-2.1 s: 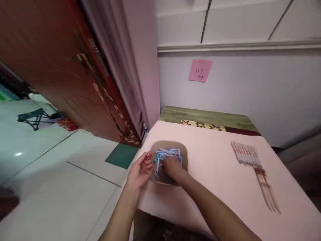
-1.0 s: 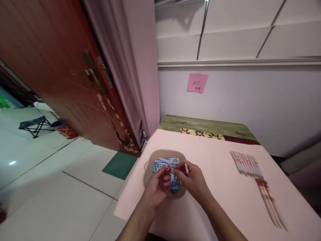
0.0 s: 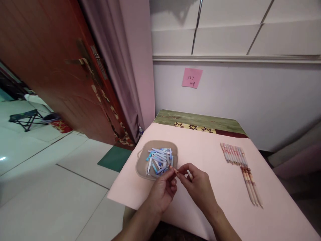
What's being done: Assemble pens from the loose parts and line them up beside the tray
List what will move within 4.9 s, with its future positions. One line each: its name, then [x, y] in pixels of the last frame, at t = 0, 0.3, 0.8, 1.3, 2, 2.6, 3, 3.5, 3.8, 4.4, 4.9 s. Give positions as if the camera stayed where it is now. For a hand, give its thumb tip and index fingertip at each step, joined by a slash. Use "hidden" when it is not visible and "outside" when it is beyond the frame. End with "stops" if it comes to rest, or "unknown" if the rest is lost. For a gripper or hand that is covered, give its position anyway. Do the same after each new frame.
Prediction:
orange pen upper barrel: [175, 171] [173, 173] [166, 173] [136, 160] [140, 160] [159, 167] [171, 173] [171, 170] [173, 171] [165, 170] [164, 170]
cream pen lower barrel: [190, 175] [188, 175] [182, 174] [158, 159] [168, 166] [182, 175] [185, 189] [202, 183] [191, 178] [179, 182] [179, 182]
left hand: [174, 169]/[173, 169] [173, 171]/[171, 171] [166, 173]/[167, 173] [133, 162]/[135, 158] [136, 162]/[138, 159] [157, 165]/[160, 164] [170, 172]/[171, 171] [171, 170]/[172, 169] [171, 170]/[172, 169] [166, 170]/[165, 168] [170, 173]/[166, 170]
right hand: [178, 173]/[179, 175] [175, 176]/[177, 178] [167, 179]/[172, 177] [157, 161]/[158, 163] [149, 163]/[150, 165] [166, 172]/[167, 172] [178, 179]/[173, 176] [189, 179]/[189, 174] [190, 179]/[185, 182] [181, 184]/[180, 179] [181, 186]/[179, 182]

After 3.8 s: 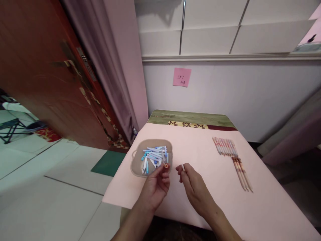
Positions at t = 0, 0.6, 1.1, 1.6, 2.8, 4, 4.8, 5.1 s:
orange pen upper barrel: [167, 166] [159, 166] [158, 166] [159, 165] [161, 164] [159, 162] [159, 165] [171, 158]
cream pen lower barrel: [184, 169] [173, 175] [173, 175] [172, 173] [174, 171] [171, 172] [168, 177] [176, 176]
left hand: [165, 166]/[166, 164] [160, 166]/[159, 164] [163, 168]/[160, 166] [164, 167]/[162, 165] [166, 166]/[165, 164] [165, 167]/[163, 162] [166, 170]/[163, 166] [152, 155]/[152, 153]
right hand: [183, 171]/[178, 174] [174, 177]/[173, 172] [175, 179]/[173, 176] [173, 175]/[173, 172] [176, 173]/[175, 173] [171, 173]/[173, 178] [167, 178]/[166, 184] [174, 172]/[172, 172]

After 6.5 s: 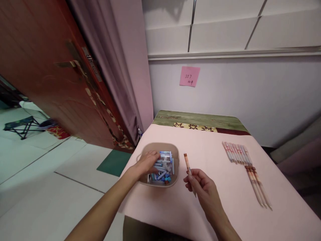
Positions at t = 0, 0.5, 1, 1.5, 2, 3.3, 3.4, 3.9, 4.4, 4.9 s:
orange pen upper barrel: [187, 162] [187, 161] [185, 163] [176, 171] [176, 176] [180, 176] [182, 174] [195, 168] [257, 177] [253, 174]
cream pen lower barrel: [192, 182] [192, 180] [191, 181] [183, 184] [184, 191] [188, 191] [190, 189] [202, 187] [262, 191] [258, 186]
brown pen topper: hidden hidden hidden [166, 160] [171, 166] [175, 165] [178, 165] [191, 158] [254, 167] [251, 165]
left hand: [156, 171]/[160, 162] [163, 173]/[165, 172] [166, 178]/[170, 179] [163, 159]/[163, 155] [164, 159]/[164, 156] [172, 158]/[170, 158] [175, 158]/[172, 157] [179, 157]/[177, 155] [182, 186]/[179, 184] [180, 177]/[177, 177]
right hand: [189, 175]/[187, 175] [188, 175]/[187, 175] [187, 176]/[185, 177] [180, 183]/[177, 184] [180, 186]/[177, 186] [183, 184]/[180, 183] [184, 182]/[182, 183] [195, 179]/[192, 177] [257, 189]/[253, 189] [252, 183]/[253, 188]

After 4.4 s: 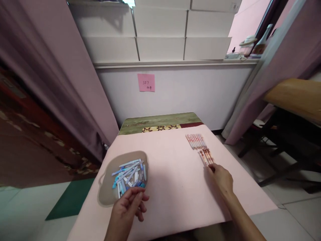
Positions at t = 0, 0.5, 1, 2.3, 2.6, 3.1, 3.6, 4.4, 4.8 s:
orange pen upper barrel: [205, 159] [204, 157] [203, 157] [196, 157] stops
cream pen lower barrel: [209, 168] [208, 165] [208, 165] [202, 169] stops
brown pen topper: [202, 151] [201, 151] [201, 152] [193, 150] stops
blue-tipped pen upper barrel: hidden hidden hidden [115, 165] [119, 165] [113, 165] [112, 164] [110, 165] [111, 171]
pale blue pen lower barrel: hidden hidden hidden [123, 175] [127, 178] [127, 174] [124, 172] [125, 173] [137, 166]
left hand: [143, 192]/[144, 192] [141, 185]/[142, 186] [98, 177]/[98, 177] [119, 165]/[122, 164] [123, 165]/[125, 166] [116, 163]/[117, 164] [115, 162]/[116, 163] [117, 164]/[116, 163] [115, 174]/[112, 163]
right hand: [209, 167]/[209, 168] [207, 164]/[209, 167] [206, 161]/[209, 162] [124, 175]/[127, 182] [122, 175]/[124, 186] [121, 178]/[130, 178] [123, 174]/[131, 175] [123, 174]/[132, 177] [136, 167]/[139, 168]

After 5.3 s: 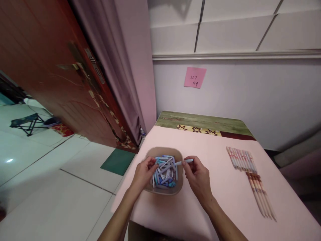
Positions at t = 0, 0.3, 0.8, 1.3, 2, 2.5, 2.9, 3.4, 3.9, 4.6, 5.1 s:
beige plastic tray of pen parts: [163, 171] [163, 171] [163, 171] [163, 171] [163, 171] [163, 171] [163, 171] [163, 171] [162, 171] [177, 177] [177, 178]
blue-tipped pen upper barrel: [156, 161] [154, 160] [157, 160] hidden hidden hidden hidden hidden hidden hidden [171, 166]
pale blue pen lower barrel: [185, 162] [187, 163] [182, 165] [176, 167] [175, 170] [176, 168] [176, 166] [175, 160] [174, 167] [185, 171] [190, 173]
left hand: [159, 166]/[157, 164] [156, 164]/[156, 161] [159, 162]/[158, 163] [162, 164]/[165, 163] [161, 162]/[163, 163] [163, 162]/[164, 162] [159, 159]/[163, 160] [158, 157]/[160, 157] [149, 158]/[151, 156] [166, 169]/[169, 170] [170, 168]/[172, 167]
right hand: [184, 162]/[185, 163] [186, 161]/[187, 164] [179, 165]/[180, 169] [176, 169]/[175, 167] [175, 175]/[172, 171] [180, 170]/[178, 167] [176, 168]/[174, 164] [176, 155]/[173, 157] [174, 172]/[171, 166] [188, 173]/[186, 172] [192, 175]/[191, 176]

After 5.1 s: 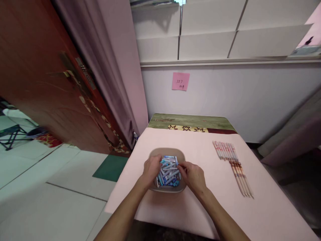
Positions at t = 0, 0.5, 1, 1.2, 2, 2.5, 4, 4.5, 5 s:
blue-tipped pen upper barrel: [161, 161] [165, 156] [161, 159] [165, 160] [152, 157] [152, 156] [158, 160] [162, 162] [167, 165]
pale blue pen lower barrel: [178, 165] [173, 170] [173, 163] hidden hidden hidden hidden hidden hidden
left hand: [161, 163]/[162, 162] [166, 158]/[166, 154] [165, 164]/[163, 158] [167, 164]/[165, 160] [153, 159]/[154, 156] [153, 158]/[153, 156] [160, 162]/[159, 159] [165, 165]/[164, 162] [164, 165]/[167, 164]
right hand: [179, 166]/[178, 167] [177, 175]/[176, 175] [172, 163]/[171, 164] [168, 160]/[167, 156] [171, 176]/[168, 173] [175, 170]/[174, 172] [171, 167]/[170, 168] [175, 167]/[176, 166] [174, 170]/[172, 168]

